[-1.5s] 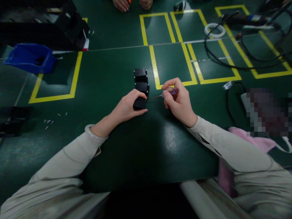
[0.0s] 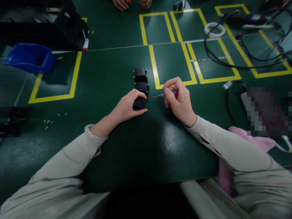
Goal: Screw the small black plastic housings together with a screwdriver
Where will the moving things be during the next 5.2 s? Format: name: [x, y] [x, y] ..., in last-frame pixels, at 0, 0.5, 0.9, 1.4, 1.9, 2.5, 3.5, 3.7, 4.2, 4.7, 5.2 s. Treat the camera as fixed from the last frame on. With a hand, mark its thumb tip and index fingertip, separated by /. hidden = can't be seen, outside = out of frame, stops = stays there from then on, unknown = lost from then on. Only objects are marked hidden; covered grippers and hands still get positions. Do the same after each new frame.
purple-handled screwdriver: [166, 93] [166, 94] [166, 94] [166, 94] [166, 94] [166, 95] [150, 88] [150, 87] [151, 90] [153, 89] [162, 77]
left hand: [146, 109]/[145, 99] [146, 109]/[145, 100] [146, 109]/[145, 100] [146, 109]/[145, 99] [144, 111]/[144, 100] [144, 113]/[144, 102] [143, 114]/[144, 100] [142, 108]/[141, 96] [143, 103]/[140, 104] [144, 102]/[140, 102] [130, 98]/[129, 99]
right hand: [164, 88]/[165, 90] [163, 89]/[165, 91] [162, 90]/[164, 90] [163, 92]/[165, 90] [162, 93]/[164, 90] [163, 92]/[164, 91] [141, 88]/[147, 88] [141, 88]/[147, 89] [140, 93]/[146, 92] [144, 94]/[149, 93] [151, 69]/[159, 79]

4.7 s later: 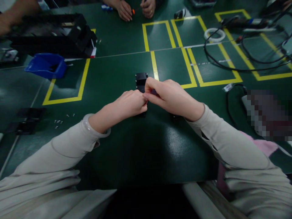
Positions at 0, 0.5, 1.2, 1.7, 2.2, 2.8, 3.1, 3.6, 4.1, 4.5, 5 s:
purple-handled screwdriver: [152, 92] [158, 82] [161, 78] [143, 91] [140, 90] [164, 90] [168, 90] [166, 92] [165, 92] [158, 97] [175, 83]
black plastic housing cover: [138, 108] [138, 109] [138, 109] [137, 109] [136, 108] [140, 110] [142, 112] [135, 99] [139, 104] [147, 116] [155, 97]
left hand: [145, 105]/[142, 104] [132, 101]/[130, 101] [77, 114]/[75, 116] [123, 117]/[120, 102] [140, 116]/[137, 104] [140, 116]/[140, 106] [141, 118]/[139, 106] [127, 99]/[137, 103] [136, 107]/[136, 106] [145, 123]/[143, 112] [142, 115]/[139, 101]
right hand: [144, 96]/[148, 95] [148, 75]/[157, 83] [154, 90]/[154, 91] [142, 116]/[138, 103] [140, 112]/[137, 103] [151, 113]/[151, 100] [162, 104]/[159, 102] [160, 104]/[158, 103] [157, 108]/[158, 101] [151, 125]/[146, 109] [159, 106]/[162, 92]

